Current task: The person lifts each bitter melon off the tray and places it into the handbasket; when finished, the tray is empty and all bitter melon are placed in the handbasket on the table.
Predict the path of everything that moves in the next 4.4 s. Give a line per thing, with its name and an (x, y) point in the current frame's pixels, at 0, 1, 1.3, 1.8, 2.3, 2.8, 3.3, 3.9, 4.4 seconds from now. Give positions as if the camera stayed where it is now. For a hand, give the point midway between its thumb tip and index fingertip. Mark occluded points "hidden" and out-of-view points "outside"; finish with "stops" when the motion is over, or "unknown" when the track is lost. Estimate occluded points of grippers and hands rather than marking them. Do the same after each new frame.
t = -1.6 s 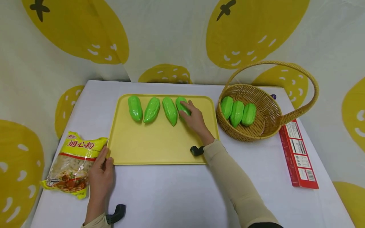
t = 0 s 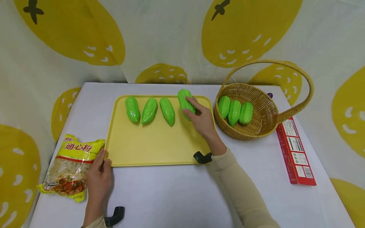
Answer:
green bitter melon: (186, 103) (221, 102) (238, 103) (256, 106) (259, 107) (256, 109) (256, 109) (257, 120) (257, 120)
right hand: (189, 102) (226, 102) (243, 102) (261, 102) (263, 102) (259, 104) (259, 104) (263, 104) (252, 102)

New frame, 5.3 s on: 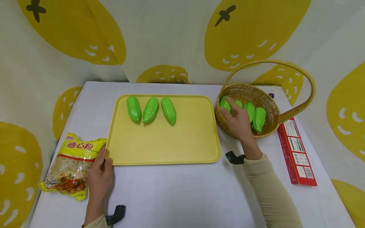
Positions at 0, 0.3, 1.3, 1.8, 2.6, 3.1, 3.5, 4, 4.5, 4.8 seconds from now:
green bitter melon: (169, 110) (169, 110) (169, 110) (168, 110) (167, 109) (167, 109) (170, 107) (182, 106) (193, 105) (199, 104)
right hand: (227, 102) (216, 103) (185, 107) (174, 108) (169, 109) (169, 109) (172, 109) (185, 107) (197, 106) (204, 105)

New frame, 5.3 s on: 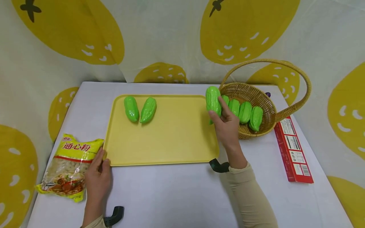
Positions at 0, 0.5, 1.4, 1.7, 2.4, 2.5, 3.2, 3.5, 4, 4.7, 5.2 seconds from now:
green bitter melon: (213, 103) (224, 103) (231, 103) stops
right hand: (219, 104) (230, 104) (238, 100) unknown

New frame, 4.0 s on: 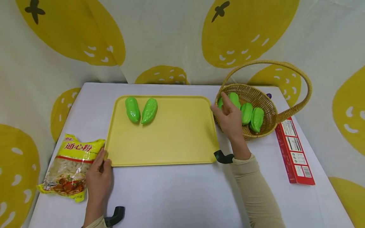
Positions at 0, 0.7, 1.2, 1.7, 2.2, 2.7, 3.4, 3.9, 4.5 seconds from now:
green bitter melon: (149, 111) (149, 111) (149, 111) (149, 110) (149, 110) (148, 110) (151, 108) (161, 107) (178, 105)
right hand: (221, 99) (179, 108) (159, 112) (153, 108) (151, 109) (151, 109) (155, 107) (165, 107) (183, 105)

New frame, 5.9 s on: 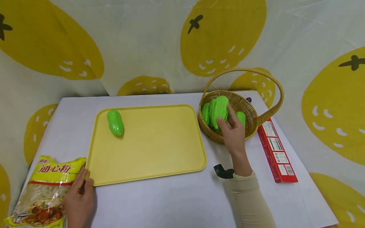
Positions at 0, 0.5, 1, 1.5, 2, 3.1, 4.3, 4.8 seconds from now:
green bitter melon: (220, 111) (229, 110) (228, 113) stops
right hand: (228, 111) (237, 108) (235, 111) (233, 111) (234, 108) (169, 114) (122, 122) (116, 122)

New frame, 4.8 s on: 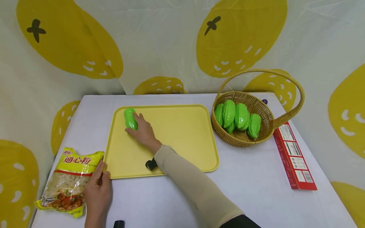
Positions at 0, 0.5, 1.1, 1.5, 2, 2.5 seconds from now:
green bitter melon: (131, 119) (130, 120) (132, 120) (143, 115) (171, 111) (208, 109)
right hand: (132, 120) (132, 121) (135, 121) (147, 117) (177, 114) (214, 112)

